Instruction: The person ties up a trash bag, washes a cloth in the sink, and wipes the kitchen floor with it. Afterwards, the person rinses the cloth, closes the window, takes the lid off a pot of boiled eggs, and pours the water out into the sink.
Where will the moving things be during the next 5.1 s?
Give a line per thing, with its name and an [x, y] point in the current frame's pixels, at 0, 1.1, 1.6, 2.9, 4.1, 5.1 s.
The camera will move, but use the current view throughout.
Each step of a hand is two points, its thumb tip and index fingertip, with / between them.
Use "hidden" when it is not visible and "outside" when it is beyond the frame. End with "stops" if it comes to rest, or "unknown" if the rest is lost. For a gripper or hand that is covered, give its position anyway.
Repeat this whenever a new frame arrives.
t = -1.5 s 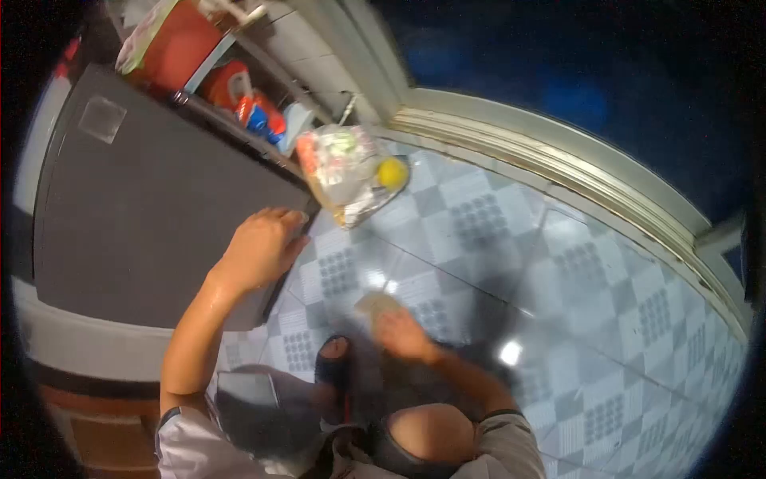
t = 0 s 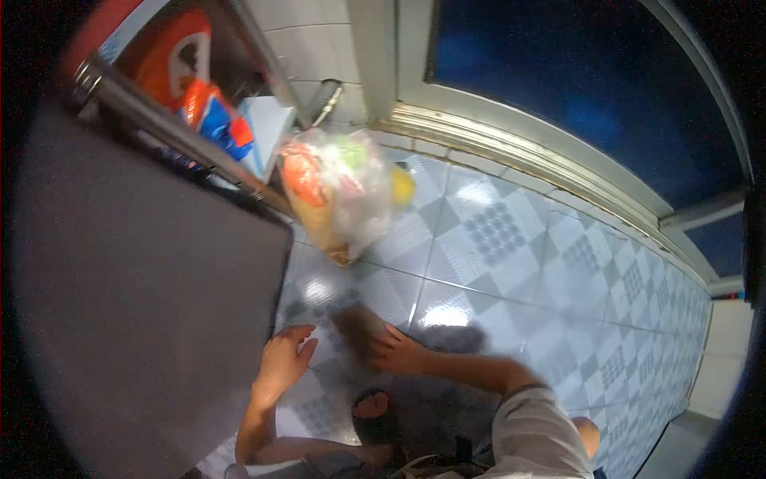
gray-brown cleaning cloth: [358, 331] [696, 366] hidden hidden outside hidden
right hand: [383, 362]/[370, 354] [629, 333]/[613, 322] unknown

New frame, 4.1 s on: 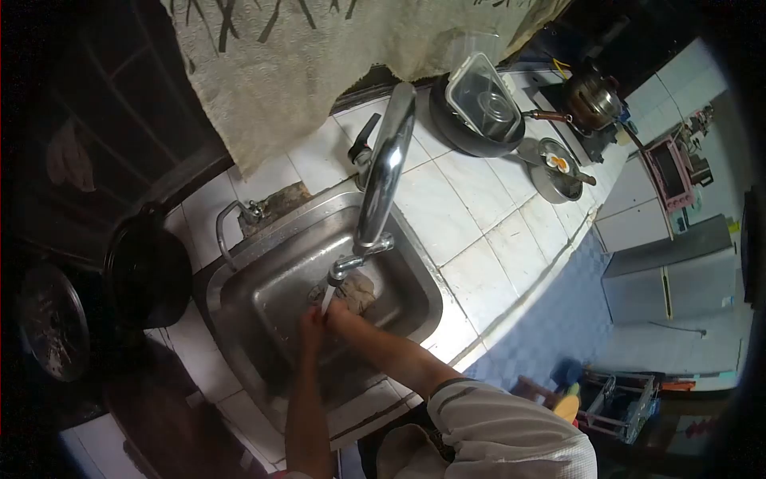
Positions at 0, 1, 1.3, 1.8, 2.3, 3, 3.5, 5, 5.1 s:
gray-brown cleaning cloth: [349, 295] [331, 324] [332, 318] [310, 314] [331, 319] [313, 311] [314, 337] [347, 335] [349, 341]
faucet lever handle: [365, 132] [365, 132] [365, 132] hidden hidden hidden hidden [387, 117] [390, 122]
left hand: [318, 310]/[321, 312] [314, 308]/[327, 309] [315, 296]/[320, 300] [291, 315]/[296, 312] [316, 297]/[331, 294] [324, 316]/[304, 300] [303, 305]/[320, 302] [329, 337]/[344, 325] [329, 341]/[344, 327]
right hand: [323, 295]/[316, 300] [322, 327]/[325, 318] [354, 324]/[353, 318] [313, 287]/[324, 289] [309, 305]/[317, 303] [337, 300]/[333, 288] [317, 351]/[311, 337] [392, 109]/[382, 114] [389, 116]/[381, 116]

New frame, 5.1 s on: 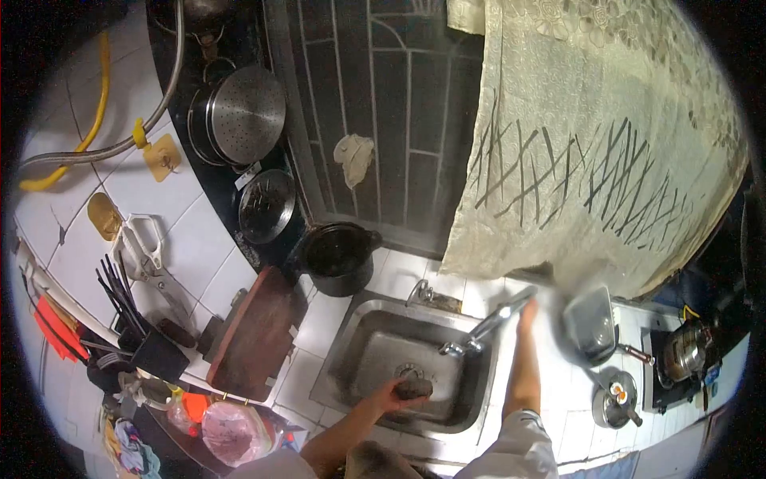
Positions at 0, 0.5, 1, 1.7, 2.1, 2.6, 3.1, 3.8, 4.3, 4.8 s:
gray-brown cleaning cloth: [413, 388] [406, 379] [397, 361] [395, 358] [385, 376] [375, 374] [369, 361] [360, 340] [343, 174] [355, 162]
faucet lever handle: [528, 302] [510, 304] stops
sliding mesh window screen: [381, 126] [381, 126] [381, 126] [381, 126] [381, 126] [381, 126] [394, 103] [439, 112] [478, 108] [461, 121]
left hand: [406, 377]/[417, 381] [394, 367]/[414, 375] [406, 372]/[404, 369] [402, 373]/[393, 361] [388, 397]/[388, 373] [369, 375]/[362, 377] [346, 334]/[344, 334] [349, 330]/[344, 329] [329, 133]/[323, 136] [361, 119]/[364, 115]
right hand: [530, 298]/[527, 296] [428, 359]/[407, 355] [377, 340]/[376, 339] [390, 334]/[393, 336] [376, 366]/[381, 360] [392, 360]/[394, 357] [291, 171]/[287, 160] [336, 174]/[332, 169] [385, 178]/[383, 175] [388, 180]/[383, 175]

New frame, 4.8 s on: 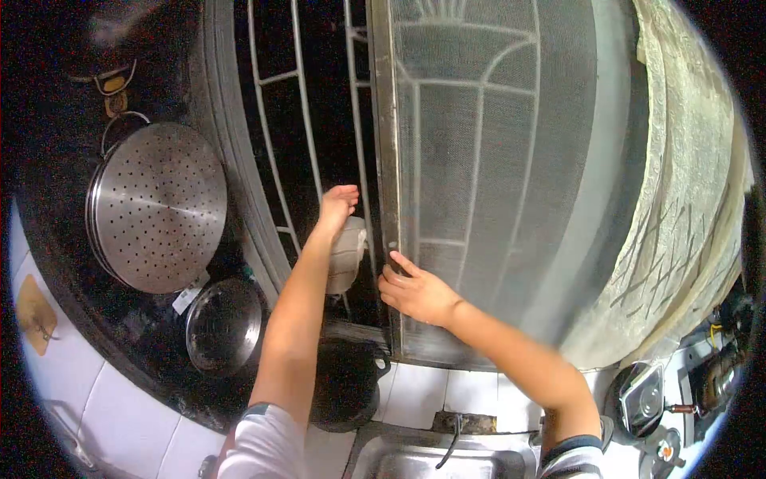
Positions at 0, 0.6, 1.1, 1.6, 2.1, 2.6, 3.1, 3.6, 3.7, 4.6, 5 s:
faucet lever handle: [561, 415] [561, 415] [561, 415] [561, 415] [561, 415] [561, 415] [580, 410] [577, 404] [574, 401] [558, 408] [558, 408]
sliding mesh window screen: [497, 186] [509, 167] [396, 176] [373, 177] [367, 177] [384, 221] stops
left hand: [348, 193]/[352, 186] [387, 277]/[387, 273] [267, 303]/[255, 293] [250, 331]/[251, 326] [272, 351]/[268, 344] [373, 472]/[372, 472] outside [477, 477]/[482, 478] [475, 474]/[482, 476] outside outside
right hand: [400, 301]/[391, 291] [405, 299]/[392, 269] [288, 273]/[274, 249] [260, 266]/[249, 243] [257, 275]/[249, 255] outside [570, 413]/[577, 404] [577, 397]/[573, 404] [572, 395]/[568, 402] outside outside

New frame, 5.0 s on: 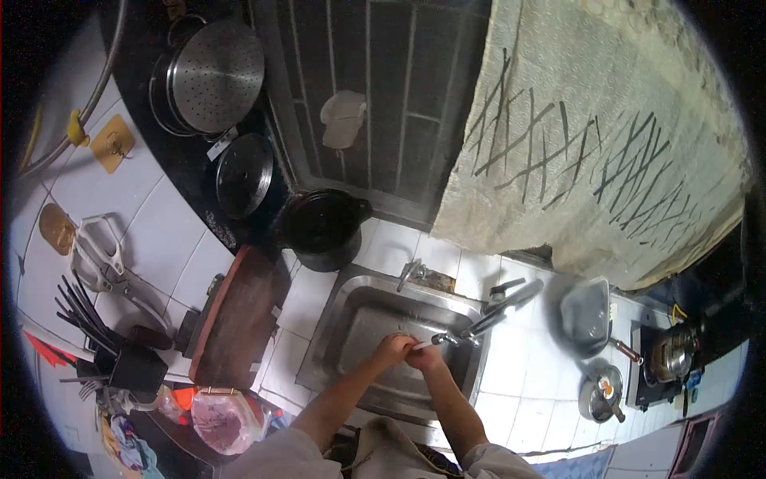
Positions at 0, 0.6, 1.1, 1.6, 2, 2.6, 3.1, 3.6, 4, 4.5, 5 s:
faucet lever handle: [506, 286] [506, 286] [506, 286] [506, 286] [519, 303] [515, 292] stops
left hand: [411, 345]/[413, 343] [401, 327]/[413, 330] [417, 333]/[424, 334] [415, 355]/[415, 347] [407, 353]/[405, 352] [399, 362]/[395, 357] [380, 366]/[380, 359] [437, 451]/[443, 439] outside outside [624, 472]/[625, 468]
right hand: [417, 334]/[410, 335] [418, 321]/[413, 326] [401, 335]/[401, 337] [412, 339]/[411, 338] [515, 301]/[523, 298] [503, 322]/[502, 324] [400, 386]/[402, 381] [452, 456]/[456, 454] outside outside [627, 468]/[627, 467]

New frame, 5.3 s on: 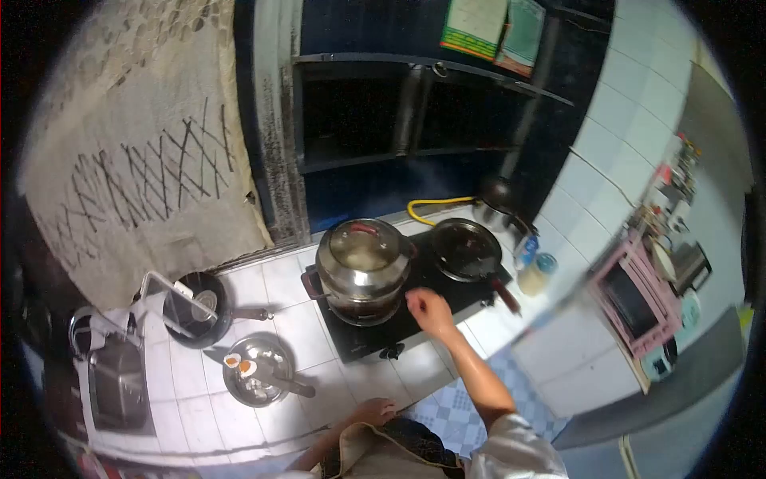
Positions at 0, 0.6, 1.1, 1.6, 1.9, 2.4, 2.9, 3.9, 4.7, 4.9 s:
domed steel pot lid: [361, 250] [360, 251] [391, 190] [381, 223] [377, 228] stops
steel pot of boiled eggs: [363, 283] [363, 283] [363, 283] [363, 283] [363, 283] [363, 283] [374, 277] [295, 459] [159, 471] [142, 455]
left hand: [394, 416]/[395, 405] [412, 374]/[405, 369] [410, 359]/[403, 357] [403, 360]/[395, 357] [403, 355]/[395, 353] [319, 313]/[328, 316] [314, 290]/[324, 303] outside outside [114, 471]/outside
right hand: [412, 304]/[411, 297] [365, 225]/[366, 223] [388, 159]/[393, 161] [378, 200]/[382, 197] [374, 209]/[379, 210] [404, 234]/[412, 244] [420, 241]/[423, 251] [333, 387]/[344, 397] [167, 427]/[175, 434] [151, 415]/[159, 423]

